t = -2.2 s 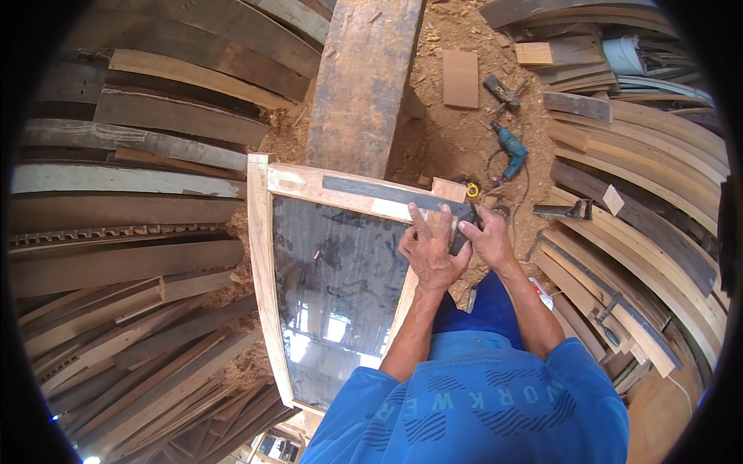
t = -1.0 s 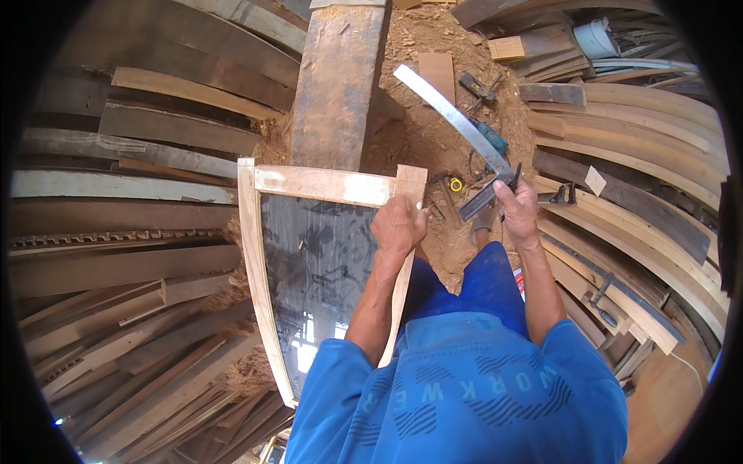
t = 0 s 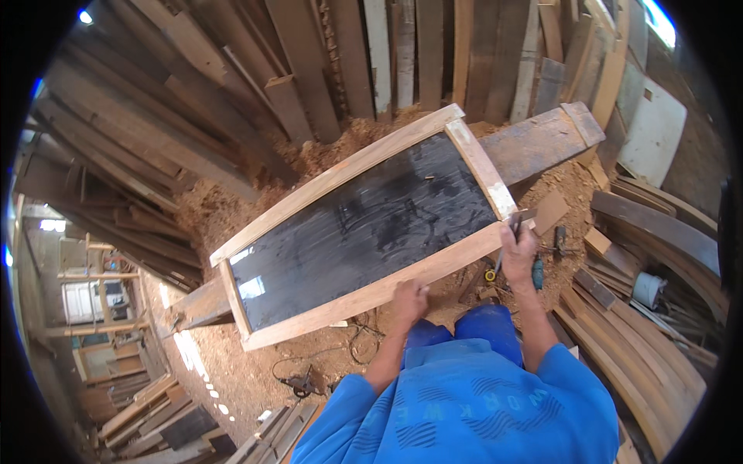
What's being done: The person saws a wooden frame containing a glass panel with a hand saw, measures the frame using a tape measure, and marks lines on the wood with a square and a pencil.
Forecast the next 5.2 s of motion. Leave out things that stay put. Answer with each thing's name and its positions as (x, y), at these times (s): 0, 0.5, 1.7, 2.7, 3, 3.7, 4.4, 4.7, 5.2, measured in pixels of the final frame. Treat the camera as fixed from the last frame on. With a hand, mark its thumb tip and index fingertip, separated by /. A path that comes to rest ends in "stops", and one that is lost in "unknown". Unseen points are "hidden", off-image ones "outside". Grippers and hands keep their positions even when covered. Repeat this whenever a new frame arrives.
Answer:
metal try square with black stock: (514, 218) (563, 270) (491, 212) (499, 206) (499, 206) (499, 204) (499, 205) (505, 205) (444, 146)
dark pencil: hidden hidden (512, 253) (522, 249) (523, 248) (523, 247) (600, 243) (574, 230) (537, 215)
left hand: (427, 291)/(421, 287) (388, 275)/(383, 271) (493, 260)/(501, 228) (502, 258)/(515, 225) (502, 258)/(514, 226) (503, 258)/(515, 225) (500, 261)/(513, 228) (495, 256)/(509, 230) (388, 131)/(393, 140)
right hand: (503, 227)/(507, 229) (555, 258)/(556, 263) (502, 248)/(500, 249) (512, 245)/(510, 241) (512, 245)/(512, 241) (513, 244)/(512, 241) (599, 239)/(582, 223) (664, 276)/(653, 262) (535, 217)/(538, 210)

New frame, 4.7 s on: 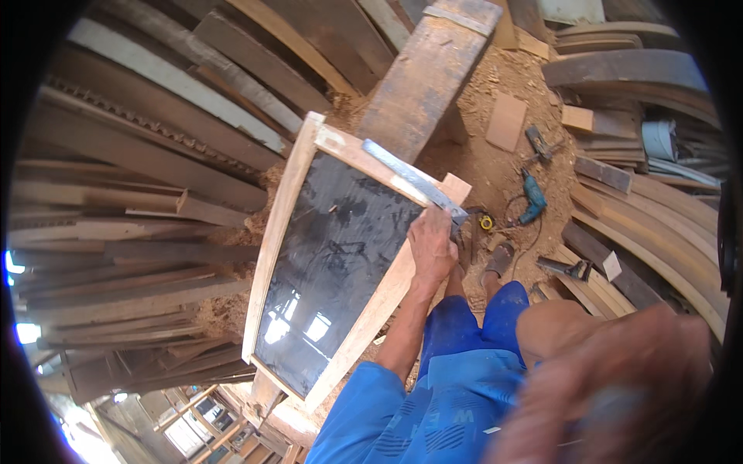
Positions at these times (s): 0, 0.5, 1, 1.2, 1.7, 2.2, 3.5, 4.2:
metal try square with black stock: (423, 182) (317, 175) (344, 158) (339, 154) (346, 144) (346, 144) (345, 145) (357, 174)
dark pencil: (501, 191) (457, 180) (440, 189) (439, 189) (438, 190) (434, 189) (432, 189) (468, 219)
left hand: (447, 243)/(444, 208) (258, 209)/(269, 210) (307, 152)/(299, 141) (314, 161)/(306, 141) (322, 156)/(319, 135) (320, 157)/(318, 135) (319, 157)/(316, 135) (311, 193)/(305, 191)
right hand: (616, 407)/(550, 427) (455, 185)/(456, 171) (433, 202)/(440, 180) (433, 201)/(438, 179) (434, 201)/(438, 179) (429, 201)/(436, 180) (427, 201)/(434, 179) (462, 226)/(466, 220)

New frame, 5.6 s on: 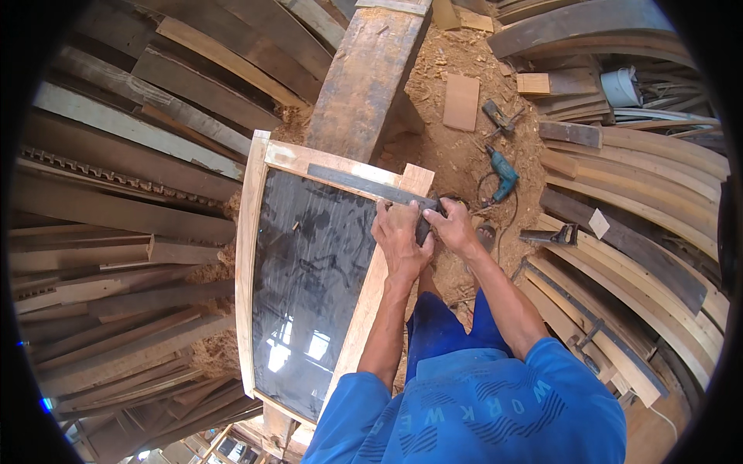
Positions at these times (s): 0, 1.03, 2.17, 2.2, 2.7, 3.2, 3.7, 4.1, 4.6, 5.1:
metal try square with black stock: (381, 189) (383, 180) (383, 180) (382, 180) (380, 178) (382, 181) (383, 180) (383, 179) (536, 159) (327, 164)
dark pencil: (442, 209) (445, 199) (475, 183) (478, 180) (433, 181) (449, 175) (457, 190) (445, 198) (548, 221) (447, 274)
left hand: (427, 236)/(414, 201) (431, 227)/(420, 190) (431, 230)/(420, 192) (431, 230)/(420, 192) (433, 229)/(422, 192) (430, 230)/(419, 192) (431, 230)/(420, 191) (434, 229)/(420, 188) (404, 278)/(381, 250) (382, 302)/(361, 283)
right hand: (426, 214)/(430, 213) (431, 202)/(429, 201) (460, 182)/(460, 180) (466, 177)/(466, 173) (425, 182)/(422, 177) (444, 178)/(440, 176) (458, 193)/(458, 192) (435, 200)/(436, 207) (550, 200)/(543, 212) (397, 208)/(398, 192)

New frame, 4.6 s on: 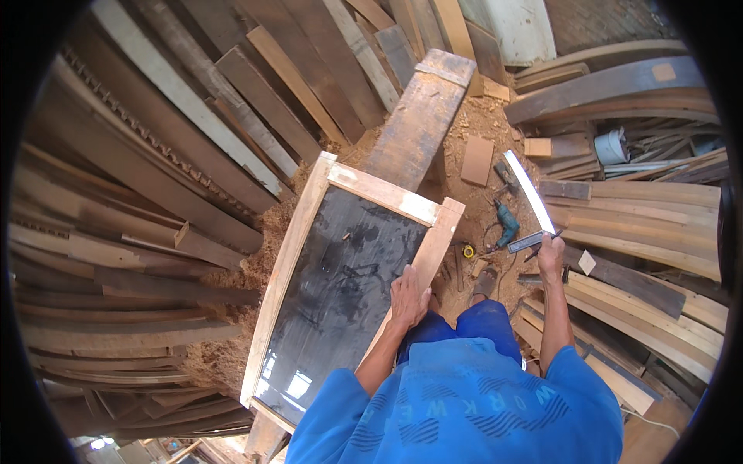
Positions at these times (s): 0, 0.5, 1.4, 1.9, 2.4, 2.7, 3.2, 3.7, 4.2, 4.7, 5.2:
metal try square with black stock: (534, 202) (389, 186) (298, 364) (264, 390) (261, 395) stops
dark pencil: (542, 248) (466, 284) (299, 338) (233, 367) (241, 371) stops
left hand: (428, 291)/(410, 266) (404, 314)/(386, 297) (326, 418)/(318, 426) (283, 415)/(284, 413) (275, 410)/(271, 412) (283, 409)/(278, 410) (294, 421)/(291, 422) stops
right hand: (544, 232)/(538, 242) (438, 224)/(439, 213) (274, 332)/(270, 323) (238, 372)/(237, 368) (246, 377)/(246, 371) stops

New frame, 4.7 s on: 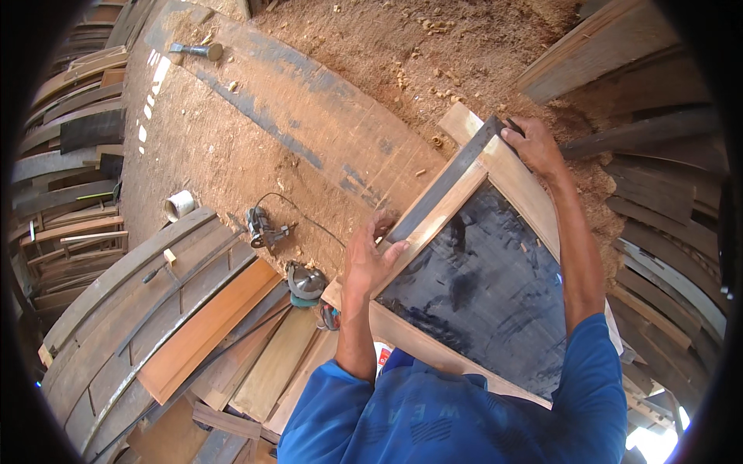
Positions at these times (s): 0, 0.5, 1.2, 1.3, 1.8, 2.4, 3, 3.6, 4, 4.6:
metal try square with black stock: (450, 174) (454, 172) (463, 161) (463, 160) (463, 161) (458, 167) stops
left hand: (407, 244)/(383, 210) (402, 246)/(394, 226) (425, 216)/(422, 196) (425, 216)/(420, 197) (424, 217)/(421, 200) (425, 221)/(413, 195) (413, 233)/(390, 209) stops

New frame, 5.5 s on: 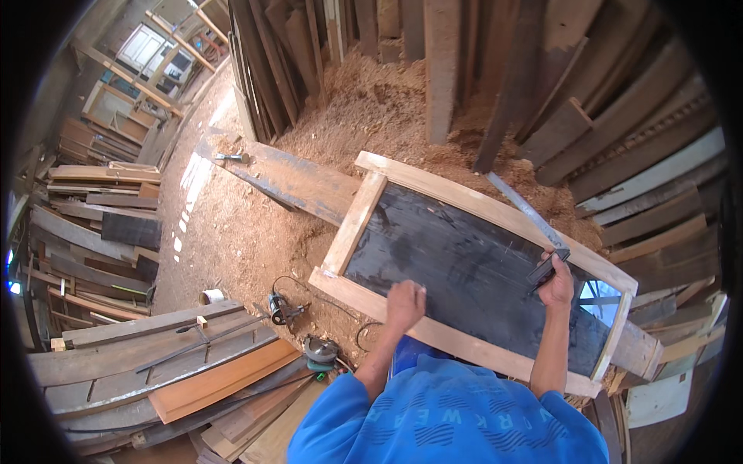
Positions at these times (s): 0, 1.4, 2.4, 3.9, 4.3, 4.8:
metal try square with black stock: (536, 219) (550, 351) hidden (587, 371) stops
left hand: (424, 288)/(416, 291) (405, 325)/(395, 330) (410, 330)/(403, 329) (556, 399)/(583, 383) stops
right hand: (555, 254)/(551, 249) (515, 368)/(529, 359) (527, 358)/(538, 356) (566, 397)/(565, 393) stops

